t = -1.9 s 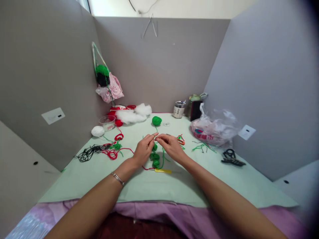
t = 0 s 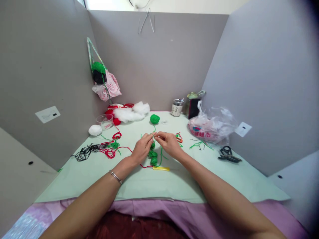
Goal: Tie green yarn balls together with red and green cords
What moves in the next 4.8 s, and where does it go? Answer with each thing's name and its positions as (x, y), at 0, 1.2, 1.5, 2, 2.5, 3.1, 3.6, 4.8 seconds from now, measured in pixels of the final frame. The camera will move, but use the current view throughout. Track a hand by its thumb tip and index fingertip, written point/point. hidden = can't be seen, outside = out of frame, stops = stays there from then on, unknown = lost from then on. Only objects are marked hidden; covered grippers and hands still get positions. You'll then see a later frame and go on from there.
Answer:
green yarn strand with needle: (162, 152) (155, 139) (155, 140) (152, 139) (151, 138) (152, 136) stops
left hand: (153, 139)/(158, 135) (151, 141)/(157, 136) (151, 139)/(156, 134) (152, 136)/(151, 137) (149, 138)/(148, 139) (151, 134)/(150, 136) (152, 138)/(151, 140) (151, 135)/(152, 136)

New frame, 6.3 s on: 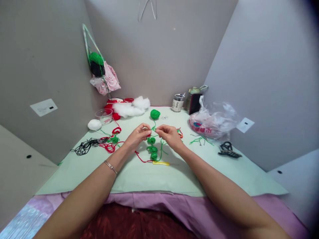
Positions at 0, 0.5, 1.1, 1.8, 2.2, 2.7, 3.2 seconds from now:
green yarn strand with needle: (153, 129) (153, 129) (153, 130) (154, 129) (154, 128) (158, 126) (161, 125)
left hand: (153, 131)/(151, 130) (151, 128)/(152, 131) (151, 130)/(150, 132) (150, 128)/(148, 128) (150, 127)/(151, 129) (156, 135)/(152, 134) (157, 138)/(154, 135)
right hand: (155, 131)/(156, 133) (155, 132)/(155, 134) (157, 131)/(156, 134) (157, 131)/(157, 129) (158, 129)/(157, 132) (163, 124)/(163, 126) (168, 120)/(168, 121)

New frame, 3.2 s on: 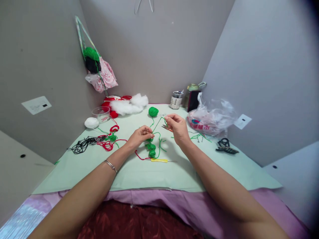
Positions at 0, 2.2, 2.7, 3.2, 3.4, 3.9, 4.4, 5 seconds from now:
green crocheted ball: (150, 139) (150, 139) (150, 139) (150, 139) (150, 139) (150, 137) (145, 127) (143, 126)
green crocheted ball: (151, 147) (151, 147) (151, 147) (151, 147) (151, 147) (151, 147) (149, 141) (151, 137)
green yarn strand with needle: (159, 122) (158, 135) (158, 134) (158, 134) (165, 136) (158, 134) (155, 134) (150, 131)
right hand: (165, 117)/(166, 119) (164, 118)/(167, 122) (163, 121)/(166, 123) (163, 120)/(166, 124) (167, 118)/(170, 122) (167, 118)/(169, 122) (159, 125)/(157, 125) (154, 133)/(153, 135)

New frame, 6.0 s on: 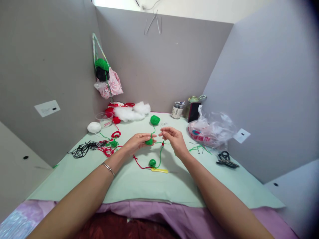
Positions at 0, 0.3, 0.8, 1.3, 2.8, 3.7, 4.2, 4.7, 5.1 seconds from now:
green crocheted ball: (149, 141) (151, 141) (152, 143) (152, 142) (154, 143) (151, 143) (151, 143) (148, 150) (148, 152)
green crocheted ball: hidden hidden hidden hidden (154, 146) (154, 142) (154, 143) (155, 152) (155, 154)
small red crocheted piece: (163, 143) (160, 145) (157, 147) (158, 147) (157, 150) (156, 150) (160, 155) (152, 158) (152, 157)
green yarn strand with needle: (158, 142) (157, 141) (155, 139) (154, 138) (154, 138) (152, 136) (159, 148) (158, 145) (157, 143)
left hand: (153, 137)/(156, 136) (153, 138)/(156, 135) (154, 140)/(157, 137) (154, 140)/(156, 137) (156, 142)/(157, 138) (155, 138)/(156, 134) (155, 137)/(151, 136) (156, 145)/(153, 142) (156, 148)/(155, 144)
right hand: (163, 132)/(162, 129) (160, 134)/(159, 135) (156, 137)/(156, 137) (157, 136)/(157, 137) (156, 138)/(154, 138) (155, 138)/(154, 138) (155, 138)/(155, 142) (154, 141)/(149, 141) (153, 145)/(151, 147)

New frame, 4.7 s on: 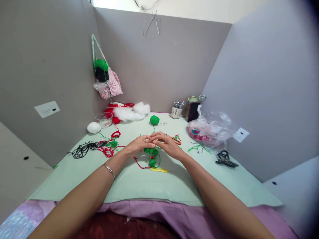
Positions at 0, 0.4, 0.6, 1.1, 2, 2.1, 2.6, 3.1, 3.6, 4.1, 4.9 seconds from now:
green crocheted ball: (148, 150) (147, 151) (149, 149) (151, 151) (150, 146) (149, 139) (147, 141) (144, 140) (146, 140) (149, 141) (147, 142)
green crocheted ball: (155, 152) (154, 153) (155, 153) (156, 155) (157, 156) (155, 153) (153, 146) (147, 147) (147, 149) (152, 150) (149, 152)
small red crocheted piece: (152, 157) (151, 157) (151, 156) (154, 154) (152, 148) (152, 147) (151, 139) (148, 135) stops
green yarn strand with needle: (157, 145) (156, 143) (156, 141) (159, 142) (160, 142) (160, 141) (159, 135) (153, 139) (153, 139) stops
left hand: (156, 145)/(153, 142) (156, 148)/(155, 144) (155, 145)/(154, 143) (157, 147)/(157, 147) (156, 142)/(156, 143) (154, 141)/(155, 137) (152, 136)/(151, 138) (149, 131)/(147, 136) (149, 133)/(148, 136) (150, 134)/(150, 137) (150, 134)/(149, 138)
right hand: (154, 141)/(149, 141) (153, 144)/(151, 147) (156, 137)/(157, 139) (163, 130)/(164, 133) (166, 130)/(165, 125) (166, 129)/(165, 125) (165, 129)/(165, 128) (156, 138)/(155, 139) (157, 138)/(156, 140) (156, 138)/(154, 140) (155, 138)/(153, 139)

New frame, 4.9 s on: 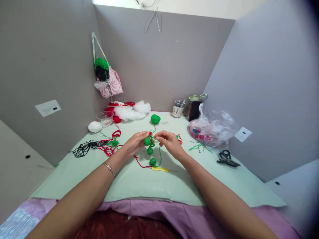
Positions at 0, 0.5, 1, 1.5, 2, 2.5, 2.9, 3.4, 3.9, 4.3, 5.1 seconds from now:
green crocheted ball: (148, 141) (150, 142) (148, 144) (150, 147) (150, 148) (150, 147) (152, 149) (150, 144) stops
green yarn strand with needle: (155, 141) (156, 143) (155, 141) (157, 148) (156, 147) (155, 143) (153, 140) (160, 140) (156, 140) (156, 142) (157, 143)
left hand: (151, 133)/(150, 137) (153, 136)/(152, 136) (154, 138)/(152, 138) (158, 141)/(154, 142) (158, 142)/(155, 143) (157, 140)/(153, 142) (158, 141)/(153, 144) (156, 139)/(153, 139) (151, 134)/(150, 133) (152, 135)/(151, 134) (153, 137)/(151, 136)
right hand: (156, 137)/(154, 138) (154, 138)/(154, 139) (157, 137)/(157, 137) (156, 139)/(153, 142) (156, 140)/(153, 142) (155, 140)/(150, 142) (155, 136)/(152, 140) (166, 125)/(166, 128) (158, 135)/(157, 137) (157, 138)/(156, 140) (155, 138)/(154, 139)

